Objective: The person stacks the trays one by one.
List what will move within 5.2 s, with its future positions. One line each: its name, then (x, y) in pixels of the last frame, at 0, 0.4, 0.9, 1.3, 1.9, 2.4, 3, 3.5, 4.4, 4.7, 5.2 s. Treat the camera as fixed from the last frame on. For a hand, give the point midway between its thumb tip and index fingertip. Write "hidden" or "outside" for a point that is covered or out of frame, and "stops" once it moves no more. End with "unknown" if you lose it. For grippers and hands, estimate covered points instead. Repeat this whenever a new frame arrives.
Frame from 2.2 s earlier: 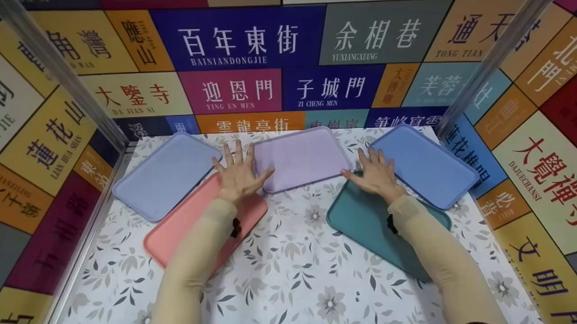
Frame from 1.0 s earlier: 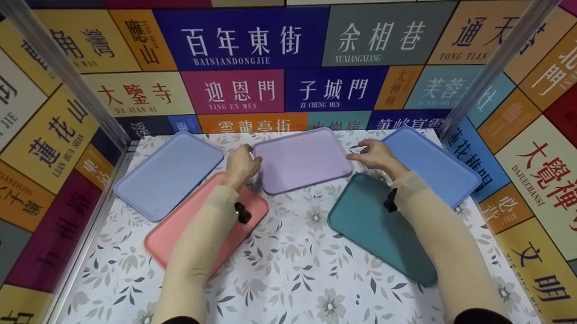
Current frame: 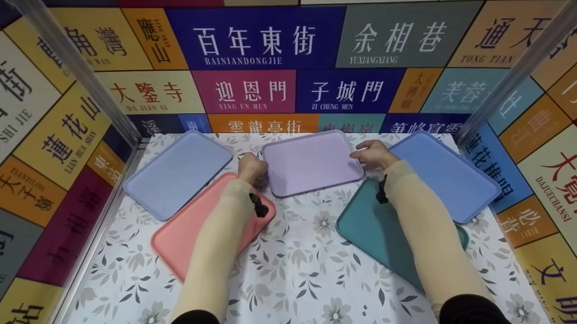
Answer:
lilac tray: (312, 163) (312, 163) (313, 162) (312, 159) (314, 157) (313, 154) (310, 149) (310, 149) (321, 146) (323, 149) (321, 155)
left hand: (267, 163) (272, 166) (273, 160) (270, 155) (272, 153) (271, 151) (270, 149) (271, 149) (282, 151) (283, 151) (273, 141)
right hand: (358, 148) (357, 151) (361, 153) (361, 151) (365, 148) (368, 146) (367, 153) (351, 159) (352, 158) (356, 158) (359, 161)

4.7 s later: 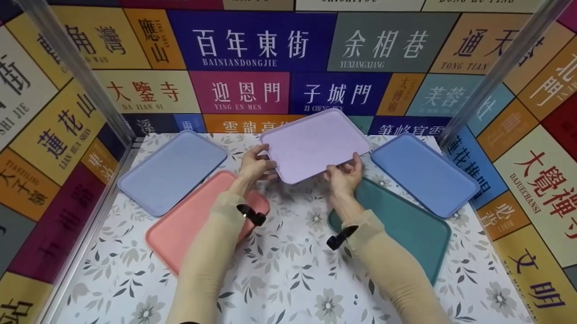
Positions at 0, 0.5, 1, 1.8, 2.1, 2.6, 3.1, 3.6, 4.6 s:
lilac tray: (316, 146) (314, 151) (302, 160) (303, 159) (301, 158) (301, 163) (303, 167) stops
left hand: (277, 149) (268, 140) (276, 142) (276, 147) (276, 149) (275, 159) (276, 163) (276, 164) (272, 166)
right hand: (346, 156) (350, 158) (345, 158) (345, 149) (342, 147) (336, 153) (337, 158) stops

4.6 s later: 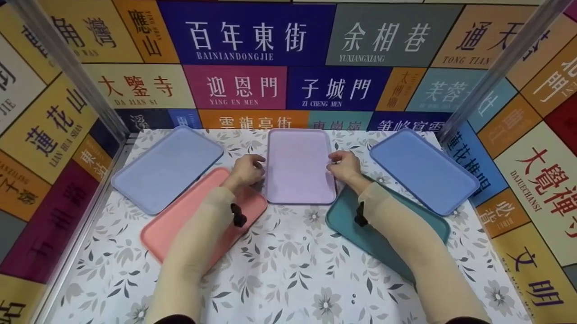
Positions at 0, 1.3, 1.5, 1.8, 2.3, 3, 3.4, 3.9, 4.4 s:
salmon pink tray: (200, 220) (200, 220) (200, 220) (200, 220) (204, 224) (204, 224) (205, 224) (208, 216) (216, 204)
left hand: (269, 162) (181, 195) (164, 203) (149, 213) (155, 217) (154, 224) (154, 225) (157, 220) (166, 211)
right hand: (334, 158) (277, 198) (274, 199) (273, 201) (268, 204) (266, 207) (266, 207) (263, 205) (264, 192)

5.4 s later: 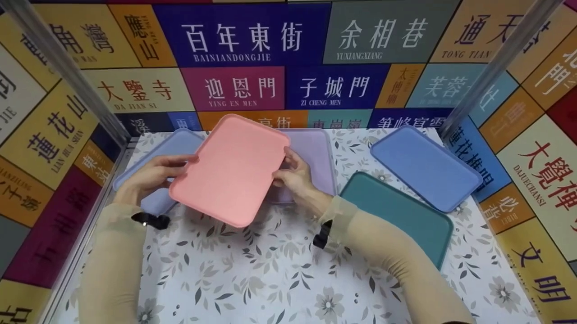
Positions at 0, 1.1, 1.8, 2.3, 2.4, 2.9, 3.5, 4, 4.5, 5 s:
salmon pink tray: (232, 169) (251, 152) (272, 148) (291, 151) (294, 152) (300, 159) stops
left hand: (200, 160) (223, 149) (245, 145) (265, 149) (267, 150) (274, 156) (275, 160) (275, 162) stops
right hand: (284, 158) (294, 150) (314, 144) (330, 146) (332, 147) (336, 155) (336, 157) (336, 158) (337, 161) (341, 165)

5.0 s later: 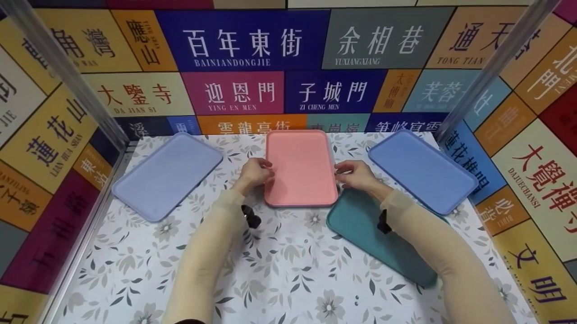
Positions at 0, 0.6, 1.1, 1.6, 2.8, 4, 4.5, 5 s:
dark teal tray: (386, 229) (386, 229) (386, 229) (386, 229) (390, 229) (406, 218) (391, 202) (371, 185)
left hand: (278, 167) (301, 165) (333, 175) (354, 178) (361, 184) (361, 174) (347, 164) (328, 151)
right hand: (340, 168) (362, 174) (393, 179) (435, 195) (454, 229) (472, 213) (456, 194) (432, 183)

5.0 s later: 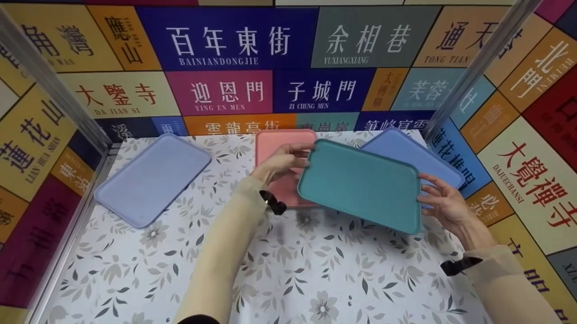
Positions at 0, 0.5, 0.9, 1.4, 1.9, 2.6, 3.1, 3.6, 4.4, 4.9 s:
dark teal tray: (362, 184) (342, 175) (332, 169) (319, 161) (314, 158) (302, 161) (294, 167) (299, 180) (296, 171) (291, 166)
left hand: (318, 151) (297, 152) (282, 161) (291, 167) (291, 169) (273, 165) (261, 164) (263, 164) (264, 160) (262, 158)
right hand: (421, 181) (403, 169) (392, 164) (378, 162) (371, 162) (360, 163) (351, 163) (334, 162) (335, 156) (327, 153)

